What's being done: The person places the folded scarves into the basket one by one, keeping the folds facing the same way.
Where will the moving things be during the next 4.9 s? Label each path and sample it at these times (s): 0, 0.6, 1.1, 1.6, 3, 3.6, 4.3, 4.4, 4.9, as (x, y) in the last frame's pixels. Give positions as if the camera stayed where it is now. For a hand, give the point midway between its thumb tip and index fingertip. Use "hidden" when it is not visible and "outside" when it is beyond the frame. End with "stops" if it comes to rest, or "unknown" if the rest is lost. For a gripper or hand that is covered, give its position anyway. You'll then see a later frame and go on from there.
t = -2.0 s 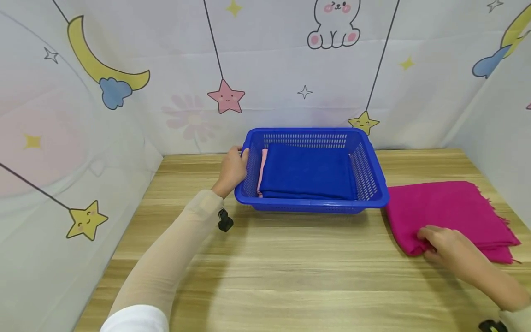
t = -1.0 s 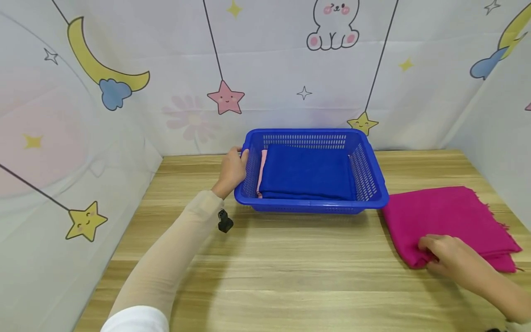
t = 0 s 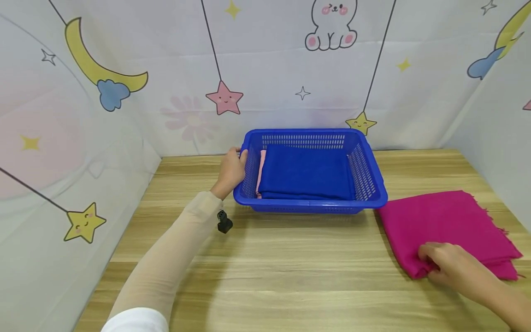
magenta folded scarf: (446, 232) (445, 238) (443, 242) (442, 244) (440, 253) (437, 256) (433, 261) (433, 261) (428, 264)
right hand: (419, 266) (418, 272) (418, 276) (416, 278) (409, 287) (403, 290) (396, 293) (395, 294) (389, 297)

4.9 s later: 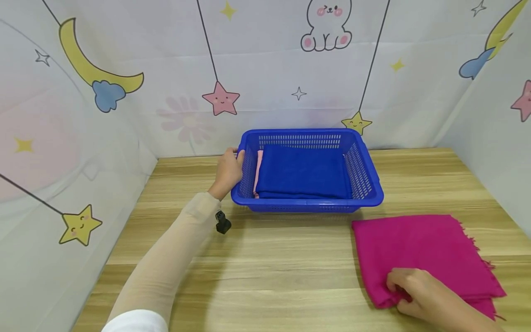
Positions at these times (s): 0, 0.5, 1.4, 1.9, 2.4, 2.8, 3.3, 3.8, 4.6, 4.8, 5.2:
magenta folded scarf: (424, 261) (421, 262) (418, 265) (414, 267) (410, 268) (408, 269) (405, 270) (401, 271) (394, 273) (393, 273) (389, 274)
right hand: (386, 294) (383, 295) (378, 297) (374, 300) (371, 301) (369, 303) (364, 304) (360, 304) (352, 307) (350, 307) (344, 307)

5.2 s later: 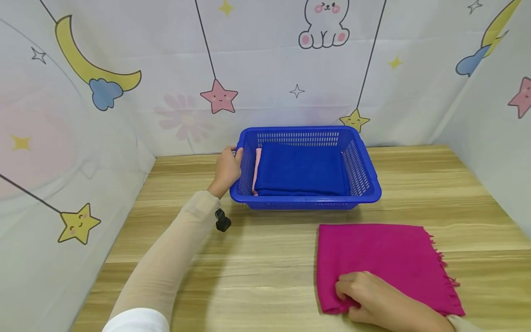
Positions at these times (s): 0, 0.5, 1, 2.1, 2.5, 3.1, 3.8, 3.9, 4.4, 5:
magenta folded scarf: (387, 269) (380, 270) (372, 271) (355, 274) (348, 275) (339, 278) (330, 280) (328, 279) (322, 281) (318, 282)
right hand: (343, 303) (336, 304) (328, 306) (313, 311) (308, 312) (299, 314) (290, 316) (289, 316) (281, 320) (277, 319)

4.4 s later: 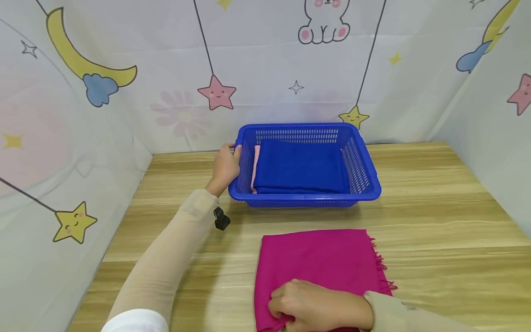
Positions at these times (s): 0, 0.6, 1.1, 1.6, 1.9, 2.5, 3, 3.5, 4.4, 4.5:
left hand: (234, 146) (234, 146) (234, 146) (233, 146) (229, 147) (218, 161) (218, 172) (219, 193) (245, 240) (249, 244)
right hand: (281, 319) (276, 318) outside (281, 310) (293, 289) (314, 254) (331, 245) (348, 240) (362, 261) (362, 262)

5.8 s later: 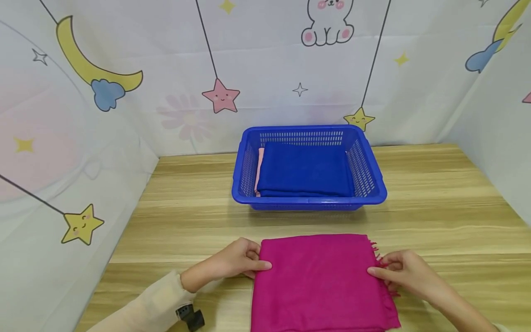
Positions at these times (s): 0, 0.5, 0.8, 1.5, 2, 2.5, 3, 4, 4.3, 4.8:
magenta folded scarf: (321, 282) (321, 282) (321, 282) (321, 282) (322, 281) (322, 280) (323, 276) (325, 265) (326, 260) (327, 249)
left hand: (263, 265) (268, 265) (269, 265) (268, 264) (268, 263) (267, 262) (266, 258) (263, 245) (262, 239) (263, 228)
right hand: (366, 271) (365, 273) (364, 274) (367, 275) (368, 272) (371, 269) (374, 265) (379, 252) (380, 244) (381, 233)

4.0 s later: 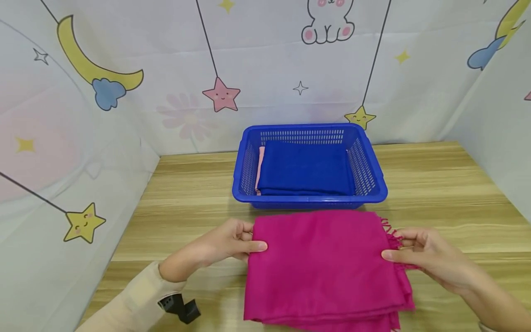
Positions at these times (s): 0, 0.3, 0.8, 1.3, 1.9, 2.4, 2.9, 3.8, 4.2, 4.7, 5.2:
magenta folded scarf: (325, 264) (326, 258) (327, 248) (327, 235) (325, 219) (324, 205) (323, 194) (317, 176) (317, 168) (315, 160) (315, 153)
left hand: (264, 244) (263, 238) (264, 227) (262, 215) (262, 198) (263, 186) (264, 175) (262, 158) (261, 151) (256, 146) (263, 139)
right hand: (379, 250) (380, 243) (382, 231) (380, 217) (376, 200) (373, 188) (372, 178) (371, 161) (369, 153) (365, 146) (361, 138)

